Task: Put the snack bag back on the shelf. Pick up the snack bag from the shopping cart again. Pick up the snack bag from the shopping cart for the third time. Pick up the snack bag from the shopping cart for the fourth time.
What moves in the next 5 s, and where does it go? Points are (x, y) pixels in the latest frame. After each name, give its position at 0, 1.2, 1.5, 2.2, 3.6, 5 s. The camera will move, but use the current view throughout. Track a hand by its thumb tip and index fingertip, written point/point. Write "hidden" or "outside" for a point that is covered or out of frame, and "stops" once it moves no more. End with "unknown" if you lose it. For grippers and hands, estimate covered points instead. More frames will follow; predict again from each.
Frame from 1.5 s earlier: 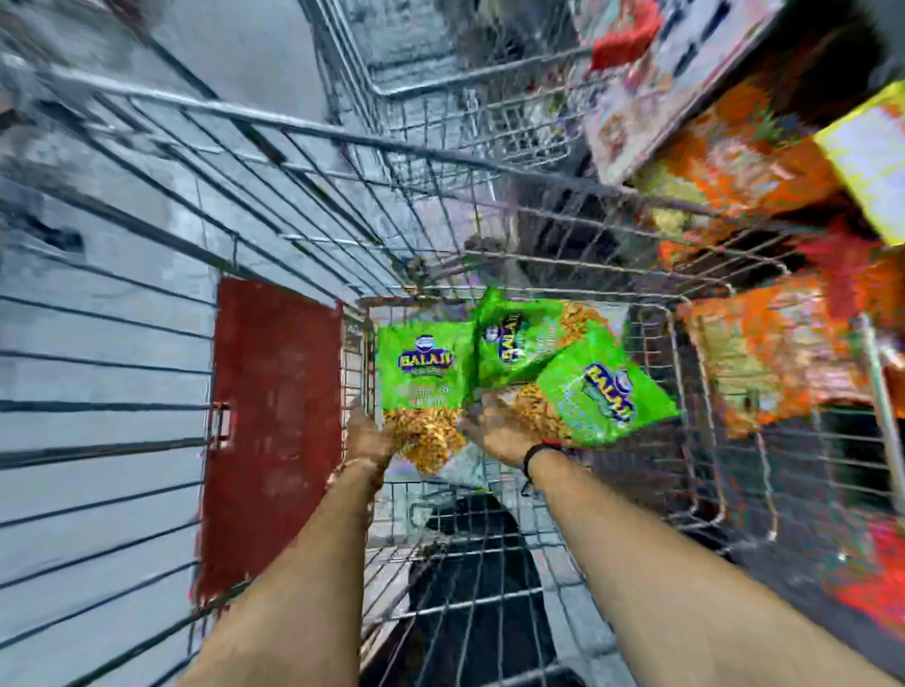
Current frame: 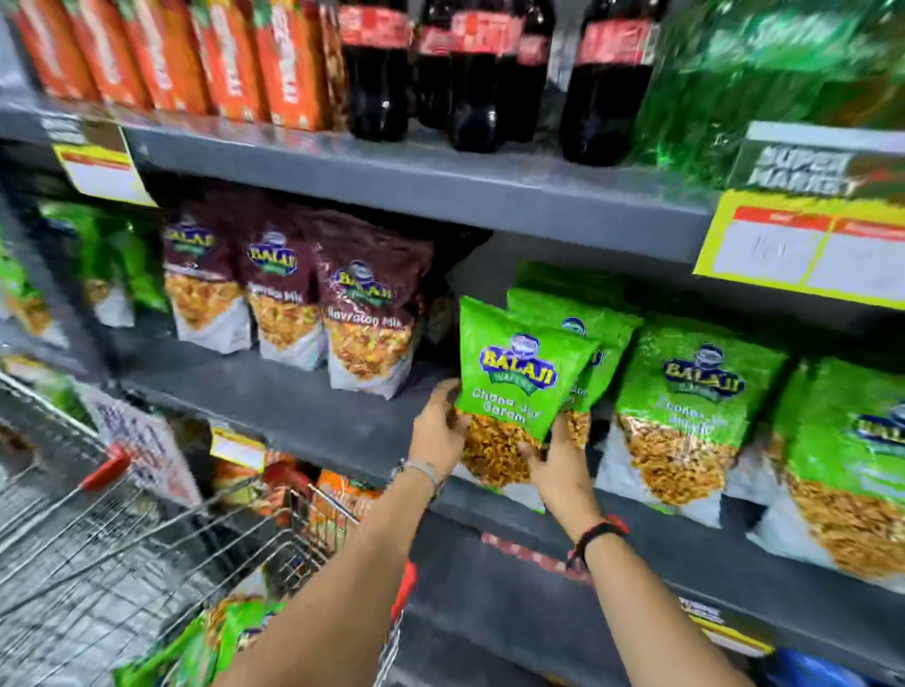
green Balaji snack bag: (250, 629) (265, 667) (268, 672) (489, 471) hidden hidden
green Balaji snack bag: (191, 644) (191, 644) (191, 644) (191, 644) (192, 656) (229, 596)
left hand: (455, 424)/(457, 383) outside outside (434, 501)/(427, 462) outside/(124, 683) (186, 615)/(150, 602)

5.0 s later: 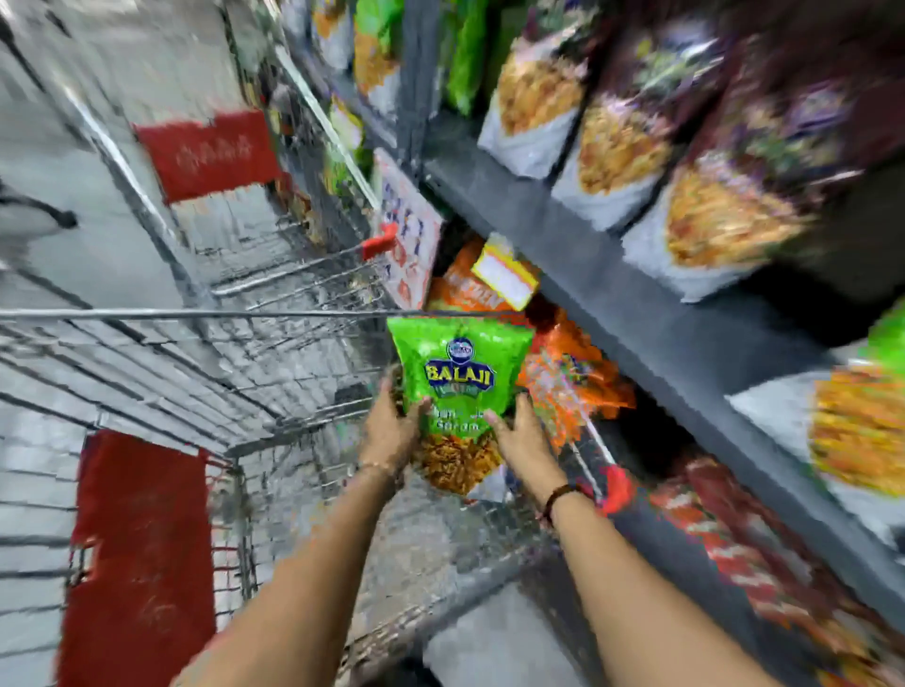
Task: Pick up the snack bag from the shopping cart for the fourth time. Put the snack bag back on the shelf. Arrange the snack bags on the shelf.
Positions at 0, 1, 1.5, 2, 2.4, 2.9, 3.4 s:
green Balaji snack bag: (458, 404) outside outside outside outside stops
left hand: (434, 399)/(403, 370) outside outside outside outside outside (819, 421)/(815, 344)
right hand: (486, 414)/(500, 390) outside outside outside outside outside (868, 464)/(904, 457)

